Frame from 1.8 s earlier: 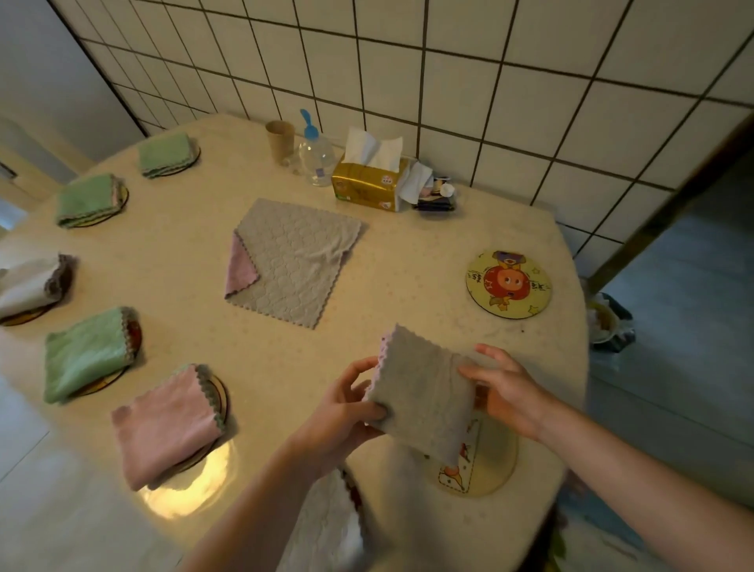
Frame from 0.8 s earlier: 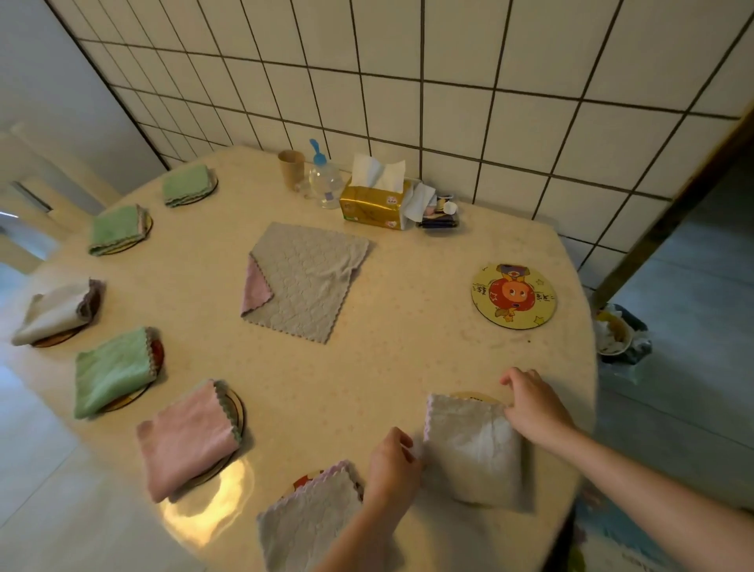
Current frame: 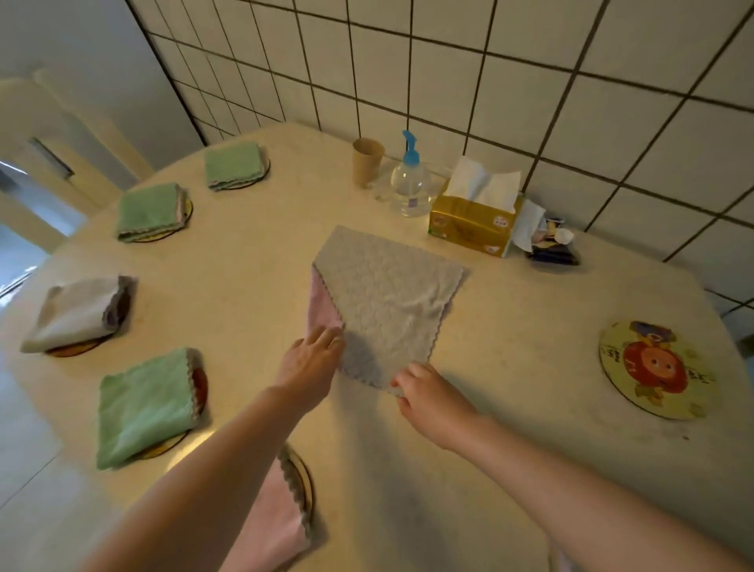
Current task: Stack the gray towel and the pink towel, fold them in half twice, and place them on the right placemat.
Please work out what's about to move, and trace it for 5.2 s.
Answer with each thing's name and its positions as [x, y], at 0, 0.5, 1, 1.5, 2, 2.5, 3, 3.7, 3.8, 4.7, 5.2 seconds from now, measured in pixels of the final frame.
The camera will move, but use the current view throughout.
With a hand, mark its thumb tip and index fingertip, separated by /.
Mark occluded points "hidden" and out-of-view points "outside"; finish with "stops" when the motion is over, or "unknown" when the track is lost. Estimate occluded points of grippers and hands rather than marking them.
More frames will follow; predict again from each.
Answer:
two-sided mauve-pink and gray towel: [386, 304] [383, 302] [395, 333] [452, 470] [443, 441] [438, 427] [436, 425] [437, 430] [435, 428] [426, 447] [413, 495]
left hand: [328, 362]/[345, 335] [302, 349]/[320, 327] [309, 397]/[317, 378] [362, 569]/[379, 561] [342, 436]/[344, 448] [344, 404]/[345, 416] [427, 499]/[431, 451] [376, 533]/[376, 476] [369, 551]/[374, 490] [337, 461]/[371, 413] outside/[414, 527]
right hand: [402, 391]/[397, 383] [409, 402]/[396, 388] [498, 407]/[472, 395] [592, 552]/[591, 564] [537, 404]/[536, 400] [520, 380]/[524, 381] [503, 453]/[481, 435] [572, 507]/[507, 470] [559, 497]/[507, 471] [469, 552]/[448, 536] [486, 524]/[438, 514]

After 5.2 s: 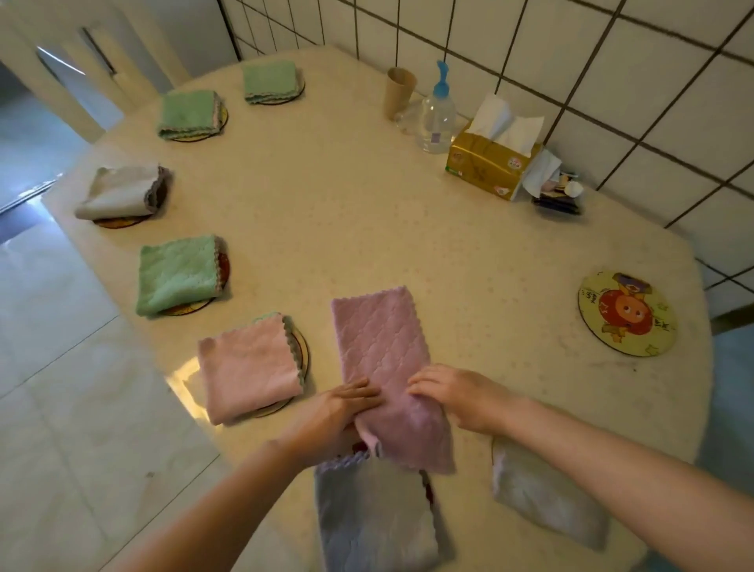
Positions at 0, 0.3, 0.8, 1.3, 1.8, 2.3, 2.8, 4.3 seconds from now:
folded gray towel with lilac edging: [548, 495] [548, 495] [548, 495] [548, 495] [548, 495] [548, 495] [548, 495] [546, 469]
two-sided mauve-pink and gray towel: [391, 375] [385, 344] [378, 333] [377, 332] [377, 338] [462, 346] [634, 311] [621, 308]
left hand: [379, 437]/[388, 394] [359, 369]/[351, 390] [341, 321]/[340, 329] [336, 324]/[328, 303] [359, 313]/[352, 310] [446, 336]/[435, 330] [599, 318]/[594, 321] [523, 442]/[509, 429]
right hand: [446, 398]/[410, 388] [420, 391]/[405, 370] [413, 315]/[419, 323] [406, 314]/[422, 321] [396, 343]/[427, 334] [494, 361]/[490, 352] [661, 280]/[664, 279] [642, 313]/[652, 287]

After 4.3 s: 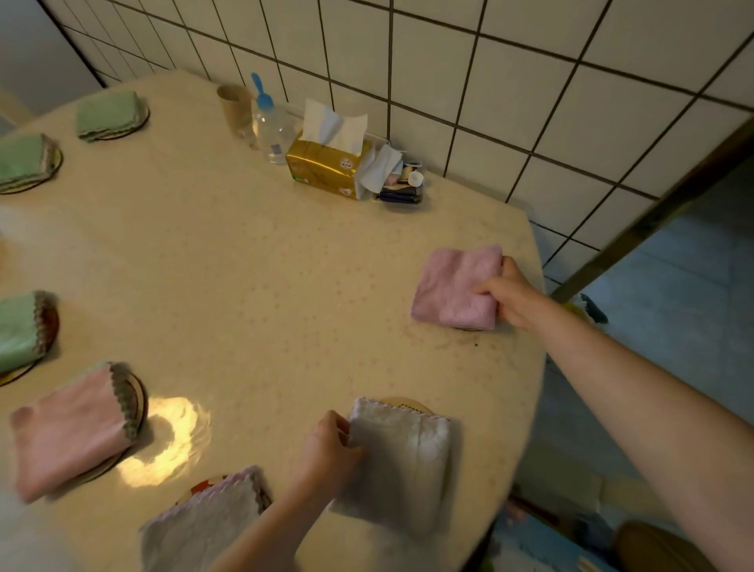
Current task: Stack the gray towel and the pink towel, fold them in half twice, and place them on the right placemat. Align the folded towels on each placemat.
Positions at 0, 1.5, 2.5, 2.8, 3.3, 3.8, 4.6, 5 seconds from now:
folded gray towel with lilac edging: [395, 463] [395, 458] [440, 432] stops
two-sided mauve-pink and gray towel: [457, 288] [474, 288] [486, 283] stops
folded gray towel with lilac edging: [200, 522] [200, 522] [200, 522] [207, 558] [200, 564] [217, 551] [235, 547] [246, 540]
folded salmon-pink towel: [73, 429] [73, 429] [73, 429] [88, 422] [86, 419] [95, 415] [80, 420] [79, 416]
left hand: [366, 442]/[352, 432] [371, 433]/[366, 422] [97, 440]/[87, 431] [31, 465]/[13, 450] [46, 437]/[40, 451] [47, 418]/[71, 402] [55, 405]/[51, 400] outside
right hand: [471, 290]/[483, 262] [495, 295]/[522, 289] [274, 498]/[283, 483] [233, 523]/[259, 506] [196, 540]/[222, 523] [216, 563]/[234, 545] [231, 569]/[264, 564] [164, 454]/[174, 436]

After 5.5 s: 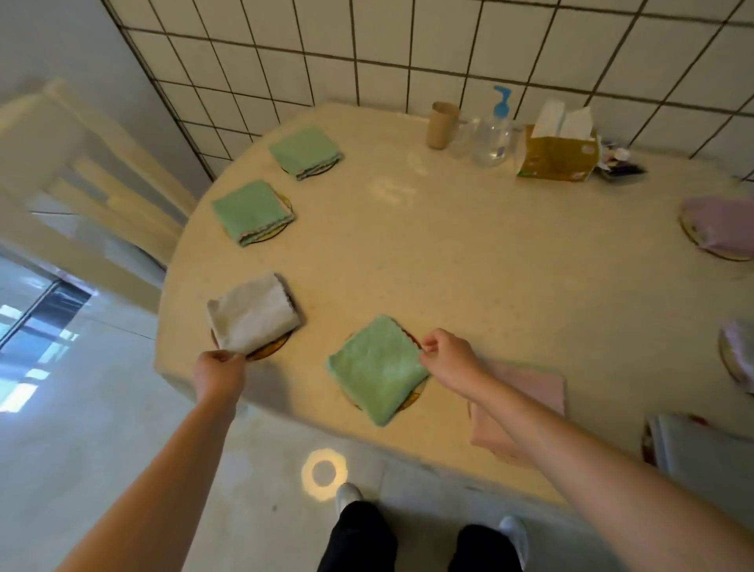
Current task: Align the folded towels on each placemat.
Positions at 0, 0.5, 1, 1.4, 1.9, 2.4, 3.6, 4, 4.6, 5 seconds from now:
folded green towel: [378, 368] [381, 370] [377, 351] [387, 365] [394, 372] [417, 370] stops
left hand: [239, 357]/[234, 358] [238, 324]/[226, 344] [232, 304]/[240, 291] [223, 323]/[227, 314] [223, 316]/[219, 313] [201, 282]/[199, 272] [285, 157]/[283, 159] [297, 145]/[296, 152] [290, 152]/[293, 147] [290, 150]/[292, 144]
right hand: [420, 354]/[424, 346] [391, 353]/[415, 347] [386, 344]/[384, 337] [399, 374]/[402, 357] [413, 378]/[411, 373] [388, 300]/[399, 289] [251, 192]/[269, 198] [255, 199]/[264, 202] [268, 209]/[275, 205] [268, 206]/[273, 202]

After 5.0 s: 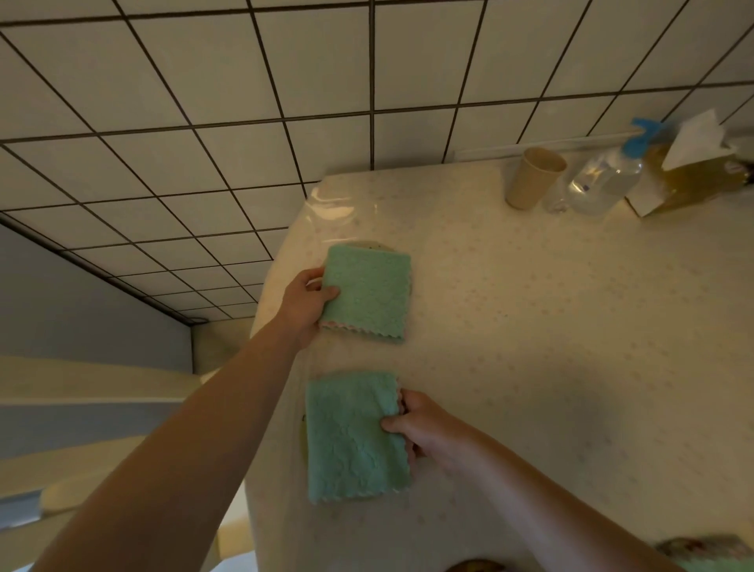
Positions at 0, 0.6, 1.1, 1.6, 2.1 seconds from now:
left hand: [339, 291]/[330, 276] [337, 288]/[325, 275] [338, 305]/[314, 269] [302, 387]/[298, 360] outside/[340, 553]
right hand: [381, 423]/[371, 401] [376, 421]/[371, 407] [388, 413]/[408, 411] [443, 468]/[441, 472] outside

